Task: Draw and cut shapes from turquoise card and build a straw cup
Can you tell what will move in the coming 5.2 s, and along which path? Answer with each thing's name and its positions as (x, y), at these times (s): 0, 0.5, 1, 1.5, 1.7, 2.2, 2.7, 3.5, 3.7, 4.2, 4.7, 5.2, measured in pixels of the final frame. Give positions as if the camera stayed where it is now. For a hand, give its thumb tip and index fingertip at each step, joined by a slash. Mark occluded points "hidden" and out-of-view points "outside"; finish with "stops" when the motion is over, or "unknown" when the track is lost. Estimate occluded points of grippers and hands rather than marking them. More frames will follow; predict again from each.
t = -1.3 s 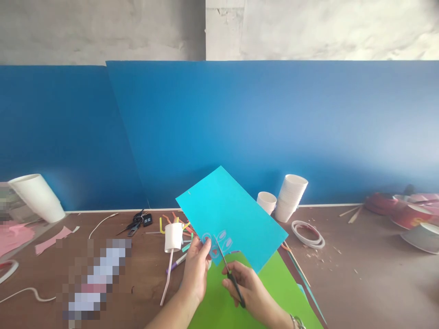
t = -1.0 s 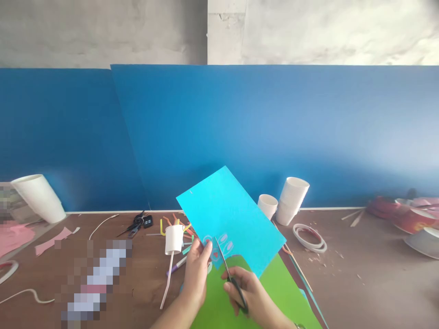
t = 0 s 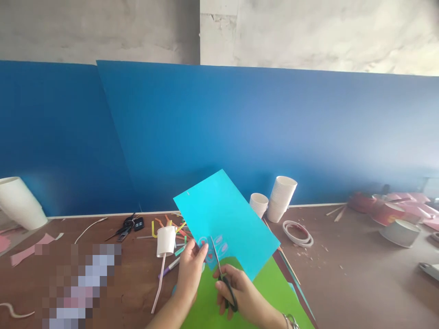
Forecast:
black-handled scissors: (223, 278) (227, 278) (225, 277) (225, 275) (226, 274) (228, 275) (227, 275) (224, 275) (224, 275) (224, 273) (228, 269) (231, 268)
large turquoise card sheet: (226, 224) (226, 221) (224, 220) (224, 224) (225, 223) (229, 221) (228, 228) (225, 228) (225, 225) (223, 227) (228, 234) (229, 235)
left hand: (208, 243)/(202, 251) (210, 244)/(205, 249) (211, 244)/(206, 246) (208, 243)/(206, 247) (209, 242)/(207, 246) (210, 241)/(211, 238) (212, 243)/(212, 239) (214, 245)/(214, 245) (216, 246)/(214, 252) (215, 248)/(215, 252) (216, 248)/(214, 243) (216, 247)/(215, 244)
right hand: (214, 282)/(215, 281) (218, 285)/(220, 284) (216, 283)/(218, 279) (218, 281)/(218, 278) (218, 279)/(220, 278) (218, 283)/(221, 281) (217, 283)/(219, 282) (212, 279)/(216, 279) (213, 280)/(218, 278) (213, 277)/(218, 279) (224, 268)/(221, 282) (226, 268)/(225, 279)

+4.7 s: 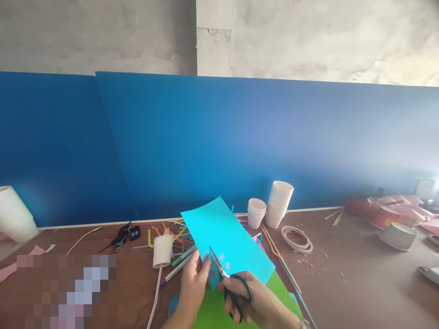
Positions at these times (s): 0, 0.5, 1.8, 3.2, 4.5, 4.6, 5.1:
black-handled scissors: (227, 279) (229, 277) (226, 272) (232, 270) (228, 255) (225, 256) (220, 266)
large turquoise card sheet: (226, 241) (227, 242) (231, 241) (236, 263) (248, 286) stops
small turquoise card piece with red drawings: hidden hidden hidden hidden (208, 265) (214, 266) (203, 252)
left hand: (214, 256)/(212, 251) (214, 256)/(213, 252) (212, 253)/(210, 257) (209, 255)/(205, 261) (217, 274)/(207, 276) (221, 278)/(209, 280) (208, 250)/(210, 254)
right hand: (222, 277)/(219, 293) (225, 278)/(224, 289) (220, 273)/(220, 283) (227, 280)/(229, 282) (222, 271)/(221, 263) (219, 270)/(219, 259) (211, 269)/(212, 267)

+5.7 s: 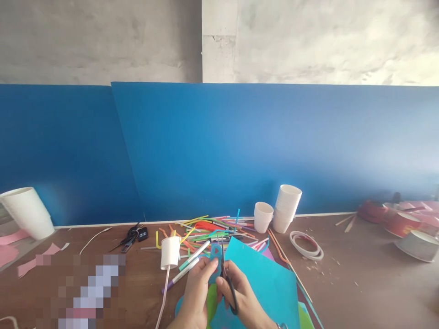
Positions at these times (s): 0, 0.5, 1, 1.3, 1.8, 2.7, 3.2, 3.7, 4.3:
small turquoise card piece with red drawings: (215, 258) (216, 258) (216, 258) (216, 259) (216, 258) (211, 260) (209, 260) (207, 261) (206, 263)
left hand: (220, 258)/(218, 264) (221, 258)/(219, 267) (222, 259)/(221, 268) (221, 258)/(220, 268) (221, 259)/(221, 265) (215, 257)/(212, 261) (217, 255)/(216, 258) (218, 259)/(214, 266) (214, 263)/(208, 266)
right hand: (217, 277)/(215, 278) (218, 275)/(216, 279) (217, 275)/(216, 276) (217, 274)/(216, 274) (218, 273)/(220, 275) (217, 274)/(220, 278) (216, 277)/(219, 281) (213, 282)/(217, 283) (213, 286)/(217, 287)

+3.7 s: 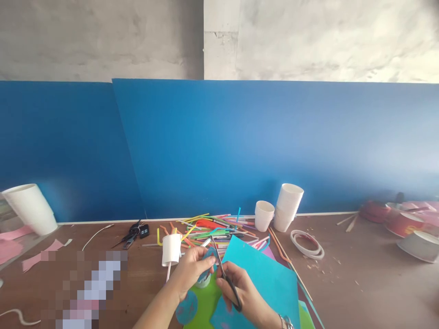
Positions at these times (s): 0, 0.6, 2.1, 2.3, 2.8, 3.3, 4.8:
small turquoise card piece with red drawings: (208, 259) (206, 261) (207, 253) (207, 251) (207, 247) hidden (207, 246)
left hand: (218, 256)/(215, 263) (215, 261)/(209, 263) (219, 251)/(221, 259) (220, 250)/(222, 258) (218, 248)/(217, 255) unknown

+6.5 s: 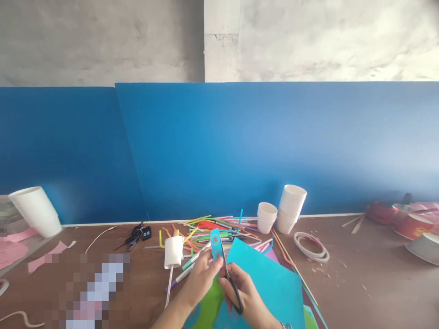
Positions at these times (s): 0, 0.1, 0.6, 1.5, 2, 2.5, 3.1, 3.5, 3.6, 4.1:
left hand: (222, 254)/(228, 251) (222, 255)/(228, 252) (221, 258)/(228, 252) (221, 257)/(221, 271) (222, 257)/(223, 268) (220, 258)/(224, 266) (221, 255)/(221, 269) stops

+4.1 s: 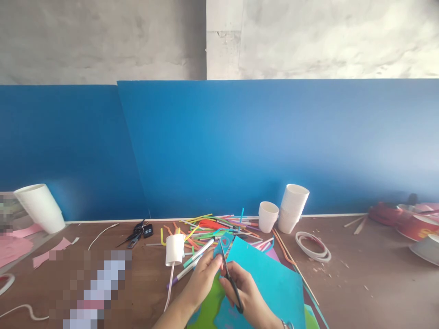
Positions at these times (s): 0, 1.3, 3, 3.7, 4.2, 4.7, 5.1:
small turquoise card piece with red drawings: (224, 246) (226, 250) (228, 258) (228, 262) (227, 262) (226, 263) (224, 264)
left hand: (223, 254)/(222, 268) (221, 256)/(226, 262) (219, 255)/(223, 256) (222, 256)/(229, 252) (220, 254)/(225, 262) (220, 257)/(227, 253) (220, 257)/(228, 261)
right hand: (219, 278)/(220, 278) (218, 277)/(219, 280) (218, 279)/(220, 280) (217, 280)/(219, 277) (219, 276)/(221, 277) (220, 276)/(221, 267) (219, 278)/(222, 272)

